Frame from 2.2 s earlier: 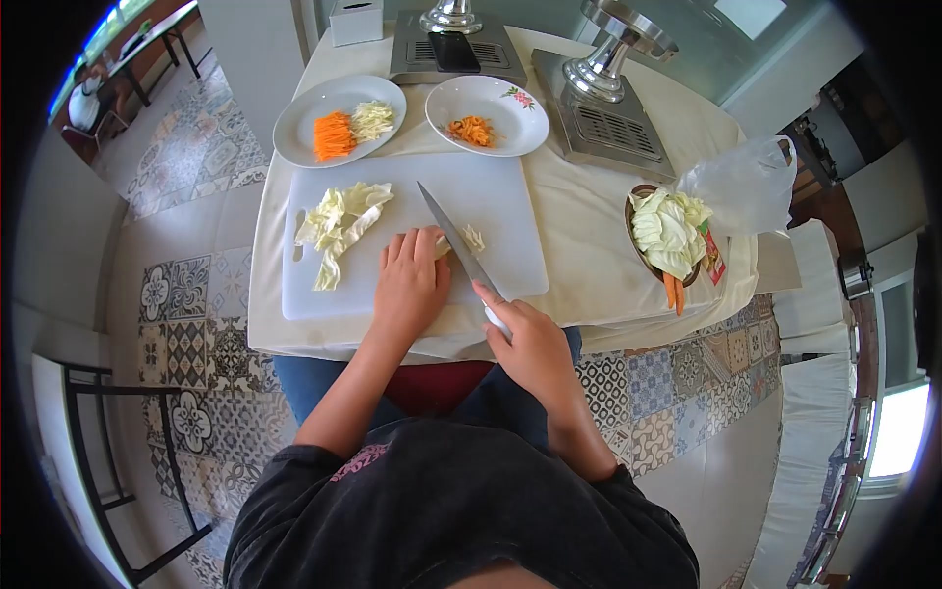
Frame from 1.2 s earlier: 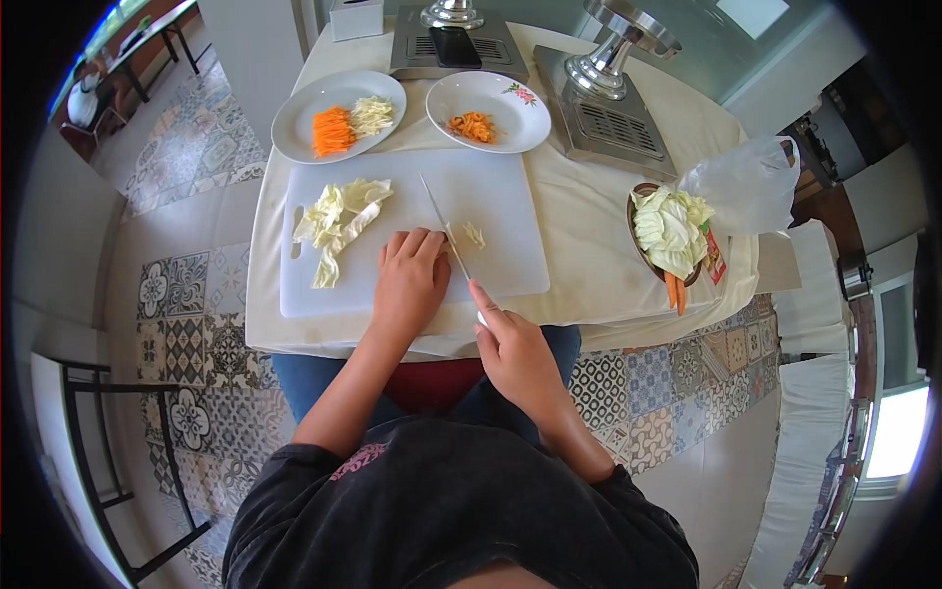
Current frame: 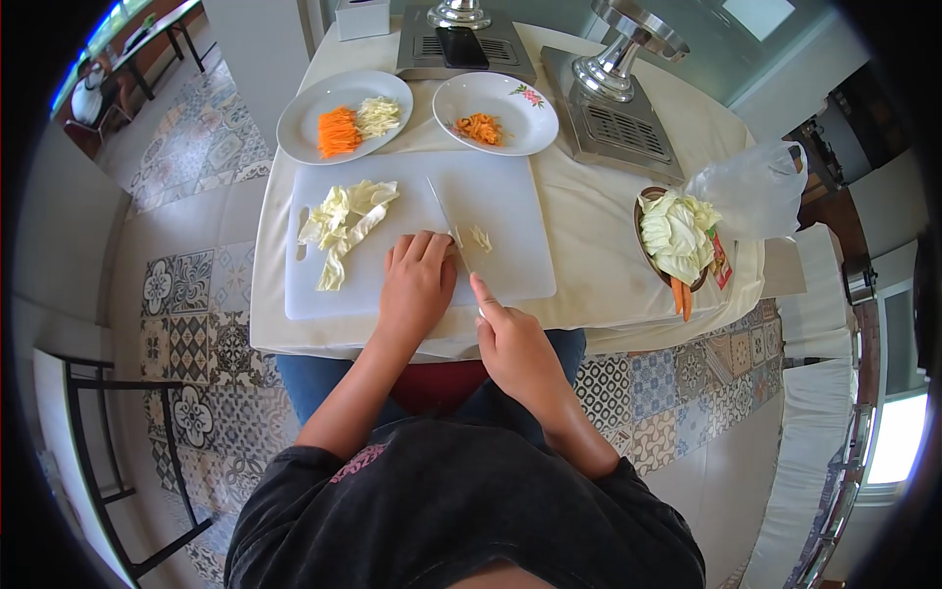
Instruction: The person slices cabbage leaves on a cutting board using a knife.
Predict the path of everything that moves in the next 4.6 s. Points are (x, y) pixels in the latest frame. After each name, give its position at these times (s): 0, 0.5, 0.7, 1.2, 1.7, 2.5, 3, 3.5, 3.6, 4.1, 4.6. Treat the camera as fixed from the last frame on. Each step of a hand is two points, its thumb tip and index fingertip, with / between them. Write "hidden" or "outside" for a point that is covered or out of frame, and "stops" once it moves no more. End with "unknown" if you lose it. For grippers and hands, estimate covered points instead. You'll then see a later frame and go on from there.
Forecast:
white-handled kitchen knife: (464, 261) (477, 272) (489, 273) (473, 273) (470, 273) (464, 260) (467, 270) (476, 266) (476, 266) (467, 266) (466, 271)
right hand: (477, 323)/(475, 275) (497, 333)/(487, 285) (505, 330)/(500, 282) (490, 333)/(484, 281) (482, 334)/(481, 283) (473, 318)/(473, 268) (486, 334)/(477, 284) (494, 329)/(489, 280) (495, 329)/(490, 279) (483, 333)/(481, 281) (478, 336)/(477, 282)

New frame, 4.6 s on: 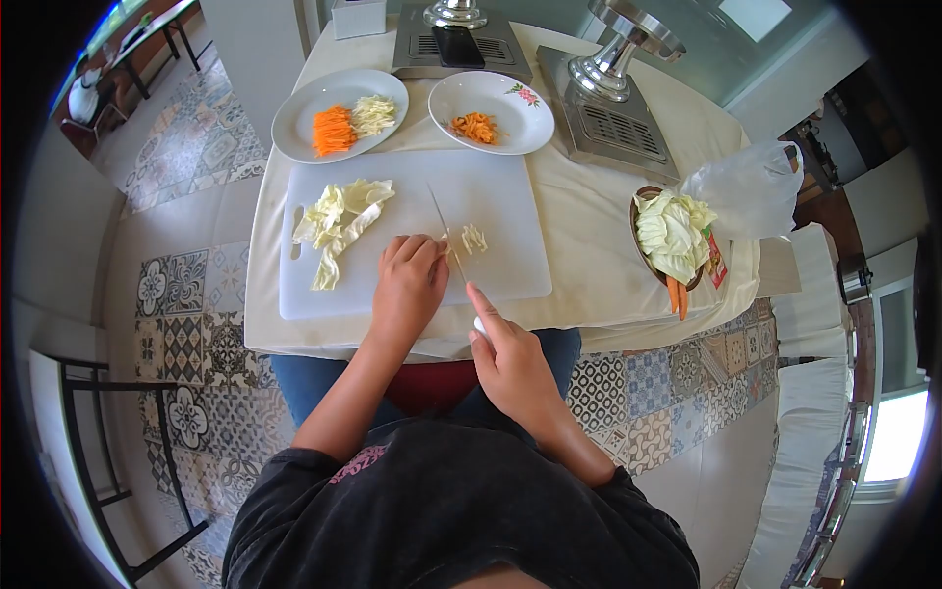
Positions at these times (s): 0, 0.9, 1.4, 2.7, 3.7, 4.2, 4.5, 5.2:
white-handled kitchen knife: (462, 269) (459, 273) (458, 268) (490, 277) (473, 268) (490, 278) (480, 287) (484, 288)
left hand: (441, 259)/(443, 247) (441, 258)/(442, 244) (441, 258)/(440, 242) (439, 261)/(454, 241) (439, 262)/(450, 244) (440, 262)/(460, 231) (436, 263)/(464, 230) (439, 262)/(439, 244)
right hand: (474, 335)/(473, 281) (468, 343)/(473, 288) (466, 329)/(466, 278) (501, 337)/(500, 285) (486, 336)/(480, 282) (506, 350)/(491, 303) (499, 355)/(481, 310) (487, 350)/(490, 305)

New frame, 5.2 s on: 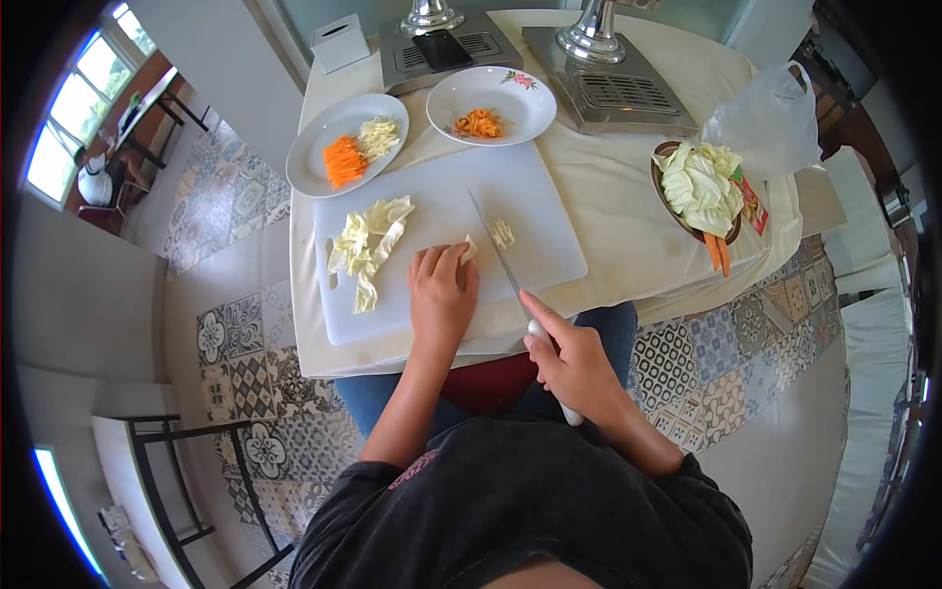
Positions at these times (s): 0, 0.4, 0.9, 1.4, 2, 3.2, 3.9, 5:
white-handled kitchen knife: (514, 281) (498, 279) (494, 275) (488, 265) (513, 267) (514, 270) (495, 273) (493, 270)
right hand: (527, 342)/(523, 297) (518, 342)/(510, 293) (514, 341)/(506, 294) (506, 324)/(496, 280) (535, 319)/(514, 279) (536, 335)/(526, 283) (513, 337)/(504, 287) (502, 339)/(500, 285)

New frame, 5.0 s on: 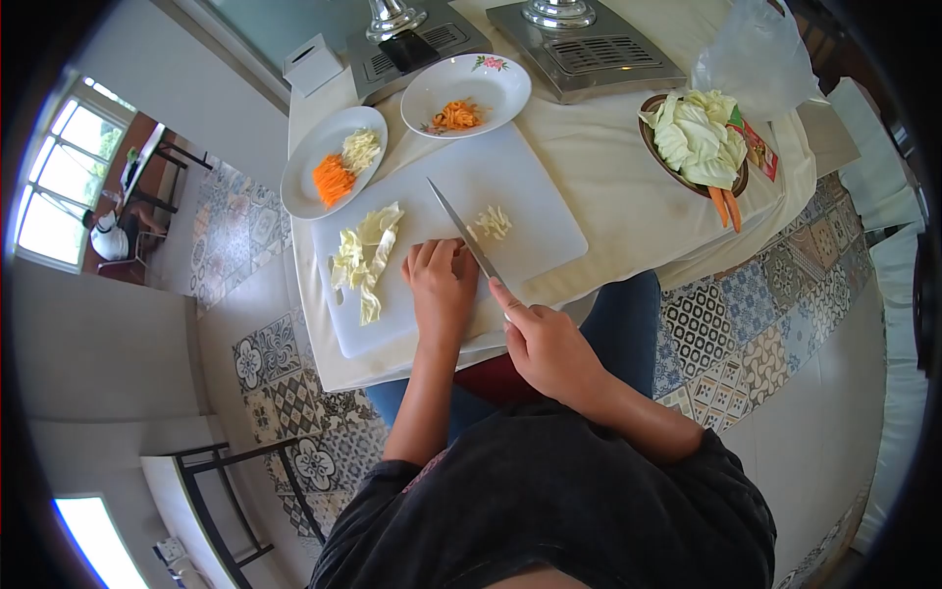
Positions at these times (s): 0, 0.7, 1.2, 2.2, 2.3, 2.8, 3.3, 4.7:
right hand: (505, 331)/(493, 277) (504, 316)/(494, 267) (532, 333)/(508, 285) (527, 328)/(509, 275) (522, 330)/(505, 278) (515, 336)/(493, 285) stops

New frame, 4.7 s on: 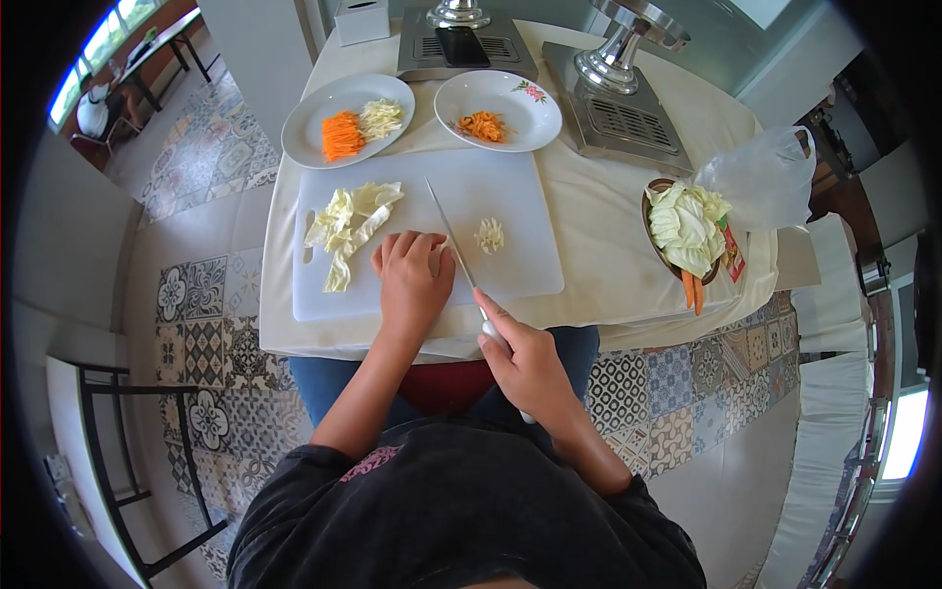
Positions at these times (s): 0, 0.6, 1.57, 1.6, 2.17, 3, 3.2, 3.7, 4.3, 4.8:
right hand: (483, 341)/(481, 288) (473, 342)/(468, 289) (482, 337)/(479, 293) (481, 334)/(478, 291) (500, 344)/(486, 295) (498, 334)/(493, 282) (499, 334)/(498, 279) (482, 340)/(478, 284) (476, 339)/(473, 282) (475, 323)/(473, 271)

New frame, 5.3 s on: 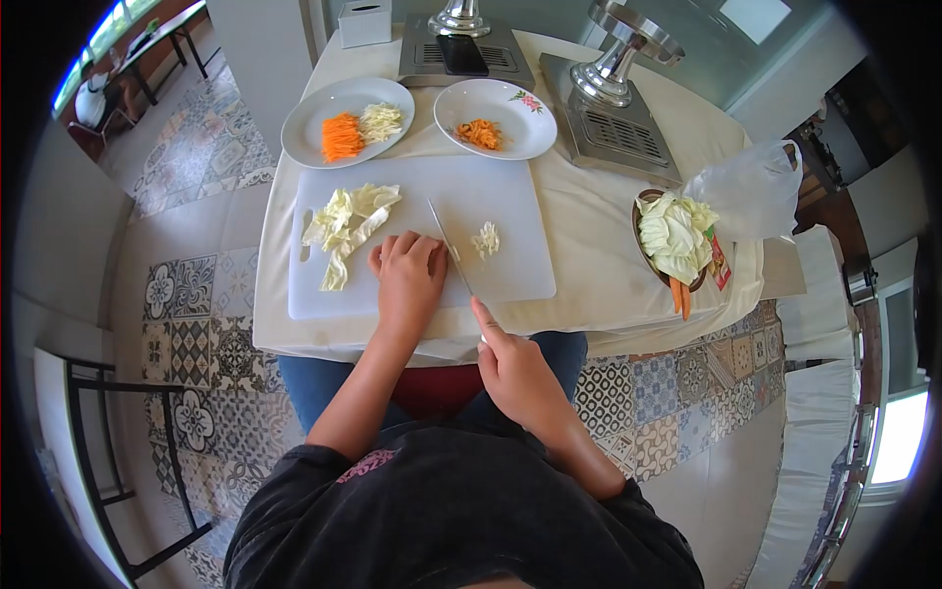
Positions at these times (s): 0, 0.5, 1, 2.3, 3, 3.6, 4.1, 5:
left hand: (440, 251)/(437, 251) (442, 260)/(461, 243) (440, 259)/(437, 238) (440, 255)/(436, 251) (433, 254)/(433, 250) (441, 261)/(461, 243) (437, 257)/(436, 235) (440, 255)/(436, 249)

